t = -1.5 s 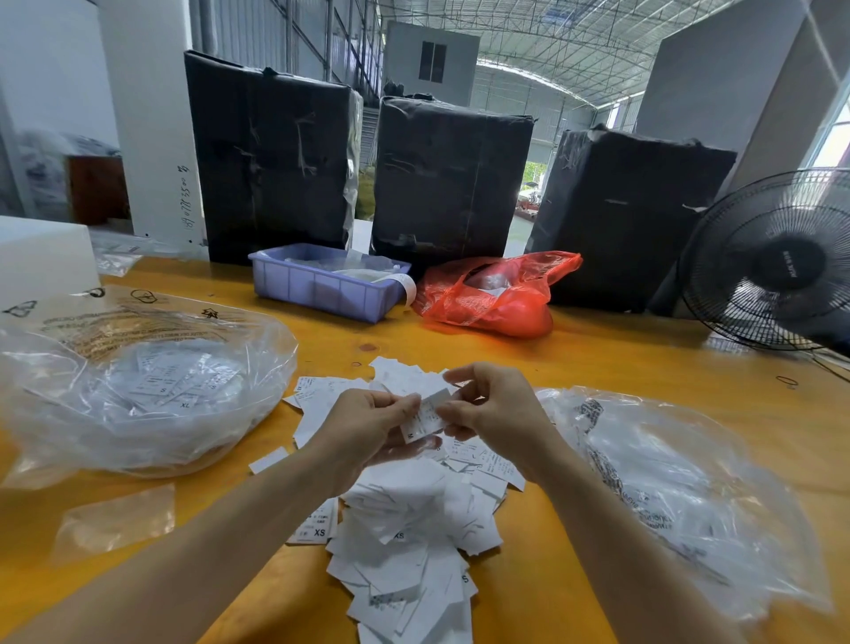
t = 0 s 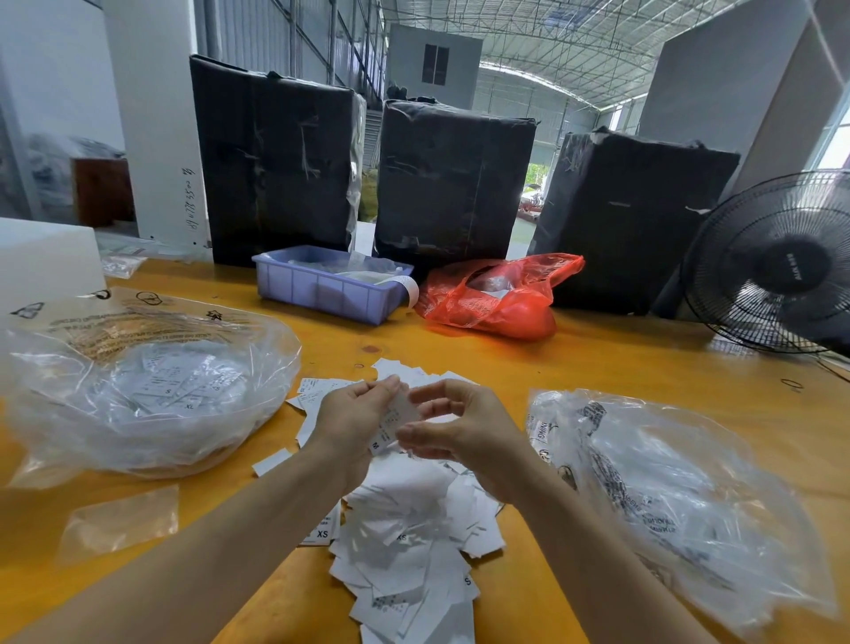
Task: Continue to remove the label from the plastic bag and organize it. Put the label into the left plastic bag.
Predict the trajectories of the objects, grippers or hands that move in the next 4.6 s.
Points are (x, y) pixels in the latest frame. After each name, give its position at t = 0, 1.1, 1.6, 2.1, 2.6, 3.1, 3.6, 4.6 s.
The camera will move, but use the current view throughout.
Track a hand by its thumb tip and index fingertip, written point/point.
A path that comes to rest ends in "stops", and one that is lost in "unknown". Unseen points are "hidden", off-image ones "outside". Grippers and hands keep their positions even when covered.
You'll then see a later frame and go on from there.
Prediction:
small clear plastic sleeve: (121, 522) (121, 522) (186, 488) (244, 458) (411, 385) (404, 405) (417, 415) (411, 413)
white printed label: hidden hidden hidden (425, 431) (465, 403) (447, 394) (430, 415) (470, 369)
left hand: (397, 378)/(404, 389) (93, 367)/(108, 372) unknown
right hand: (394, 436)/(403, 405) (444, 391)/(439, 386) (484, 391)/(475, 390) (399, 441)/(433, 435) (466, 405)/(470, 383) (458, 390)/(448, 378) (413, 395)/(418, 420) (462, 368)/(467, 358)

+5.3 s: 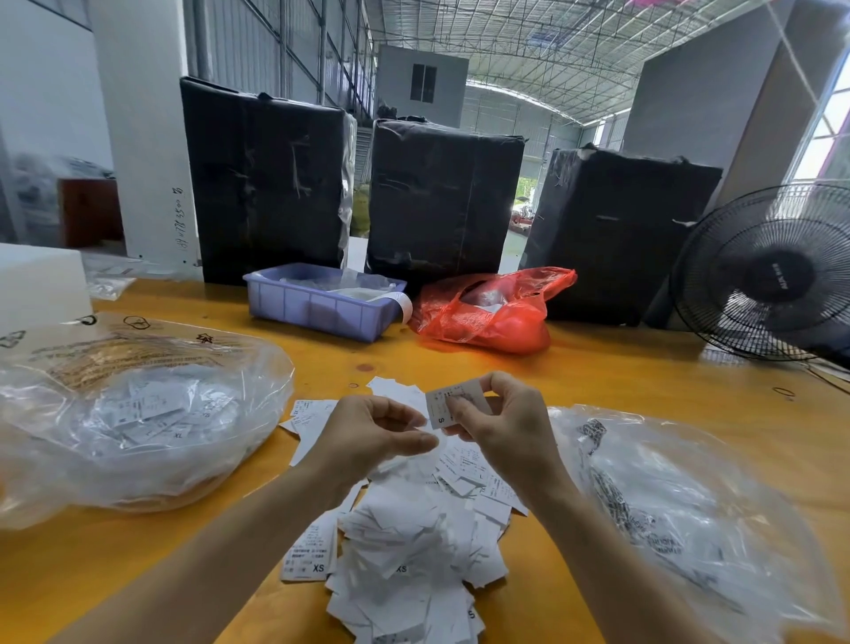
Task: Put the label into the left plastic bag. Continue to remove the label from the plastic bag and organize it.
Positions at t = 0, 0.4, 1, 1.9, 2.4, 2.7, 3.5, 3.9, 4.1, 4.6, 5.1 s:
white printed label: (456, 404) (448, 419) (410, 450) hidden hidden hidden hidden hidden hidden hidden hidden
small clear plastic sleeve: hidden hidden hidden hidden hidden hidden (670, 466) (589, 407) (498, 424) (395, 426) (404, 451)
left hand: (435, 446)/(423, 426) (424, 433)/(417, 424) (426, 402)/(424, 415) unknown
right hand: (452, 397)/(456, 398) (441, 416)/(445, 416) (409, 431)/(401, 416) unknown

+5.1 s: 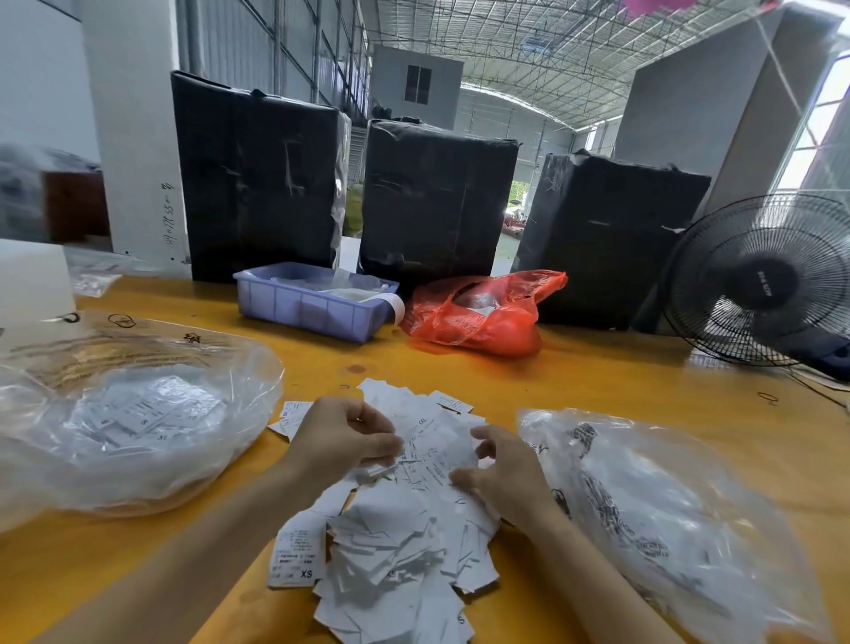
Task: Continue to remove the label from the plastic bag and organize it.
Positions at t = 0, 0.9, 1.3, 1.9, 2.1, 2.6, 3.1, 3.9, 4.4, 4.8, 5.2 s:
white printed label: hidden (463, 459) (448, 455) (440, 406) (437, 406) (429, 417) (430, 437) (428, 450) stops
left hand: (398, 449)/(386, 438) (417, 462)/(403, 438) (412, 455)/(401, 433) (409, 449)/(394, 425) (412, 449)/(397, 425) (407, 445)/(393, 423) (411, 435)/(405, 431) (412, 438)/(413, 442) (409, 429)/(418, 437) (406, 421)/(417, 454) (412, 415)/(426, 448)
right hand: (447, 472)/(467, 428) (473, 454)/(461, 435) (457, 438)/(462, 448) (448, 408)/(454, 405) (445, 409)/(452, 408) (436, 424)/(443, 416) (432, 440)/(426, 439) (431, 451)/(425, 438) (432, 446)/(427, 431) (426, 454)/(430, 450) (422, 459)/(428, 450)

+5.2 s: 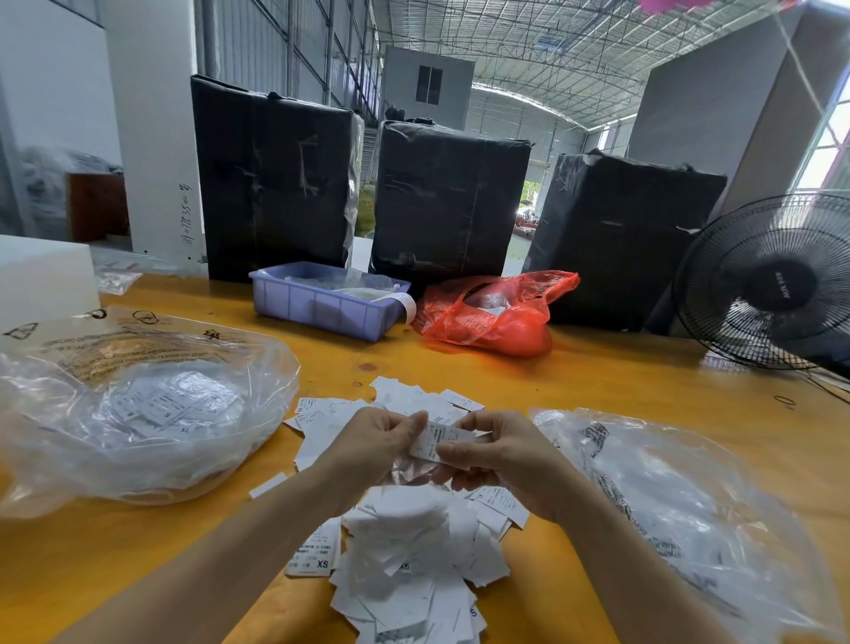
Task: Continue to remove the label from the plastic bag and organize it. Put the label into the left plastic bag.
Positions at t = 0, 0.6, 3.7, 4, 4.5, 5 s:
small clear plastic sleeve: (416, 465) (420, 483) hidden hidden hidden hidden
white printed label: (440, 444) (423, 473) hidden hidden hidden hidden
small clear plastic sleeve: hidden hidden hidden (678, 458) (661, 488) (510, 426)
left hand: (425, 412)/(439, 444) (433, 437)/(439, 470) unknown
right hand: (435, 455)/(441, 447) (426, 477)/(442, 437) unknown

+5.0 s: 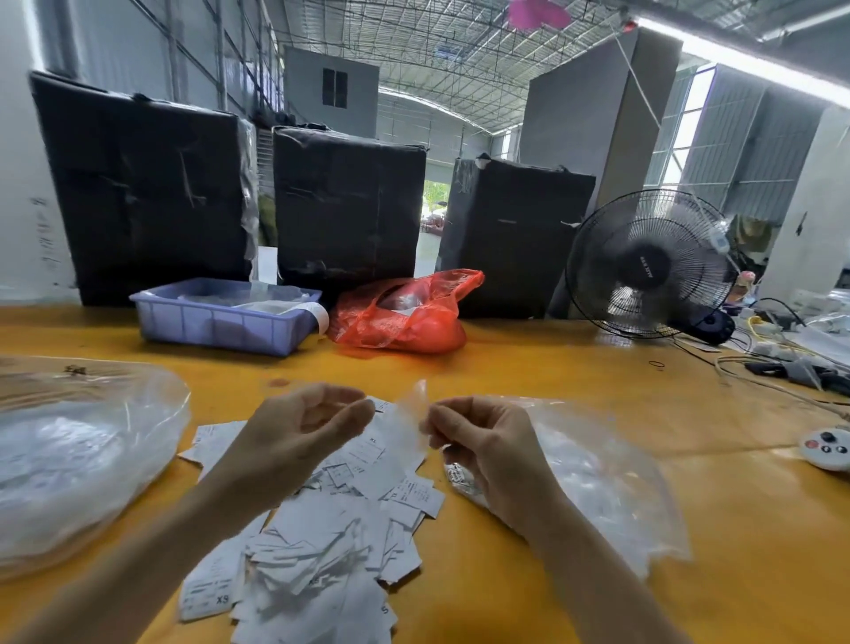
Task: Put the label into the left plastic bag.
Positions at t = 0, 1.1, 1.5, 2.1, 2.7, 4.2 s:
small clear plastic sleeve: (406, 422) (334, 476) (340, 475) (358, 493) (361, 494) (341, 495)
white printed label: hidden (411, 499) (408, 473) (402, 454) (399, 466) (341, 496)
left hand: (377, 411)/(369, 396) (327, 462)/(324, 452) (342, 451)/(340, 461) (368, 462)/(374, 470) (371, 468)/(379, 477) (361, 424)/(383, 437)
right hand: (431, 416)/(427, 417) (394, 499)/(417, 462) (411, 450)/(404, 460) (408, 437)/(403, 440) (403, 447)/(398, 448) (351, 471)/(349, 457)

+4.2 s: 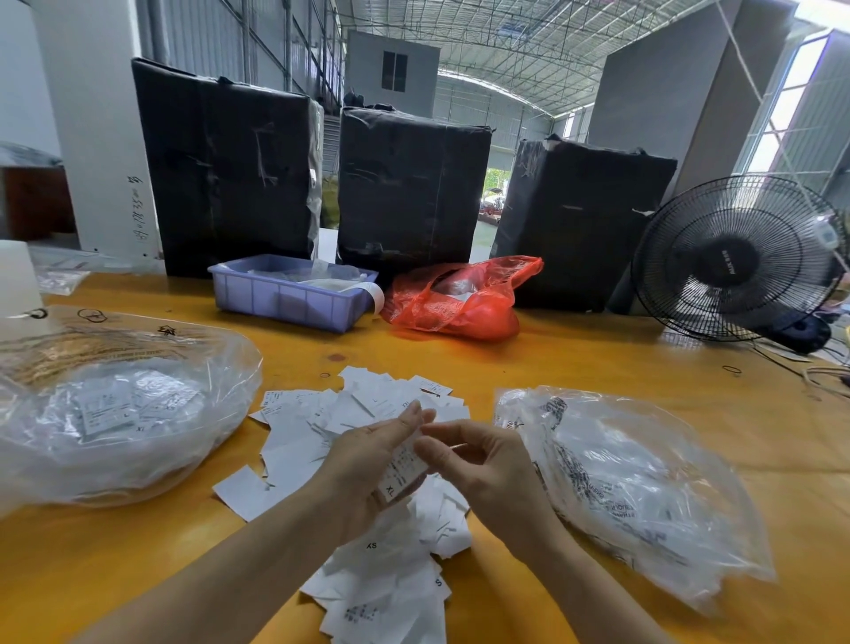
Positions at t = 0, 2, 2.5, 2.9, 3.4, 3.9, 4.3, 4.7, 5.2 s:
small clear plastic sleeve: hidden hidden (428, 461) (431, 459) (422, 461) (383, 432) (379, 424) (395, 436) (414, 437)
white printed label: hidden (432, 457) (432, 457) (432, 457) (432, 457) (432, 457) (433, 456) (455, 423) (421, 454)

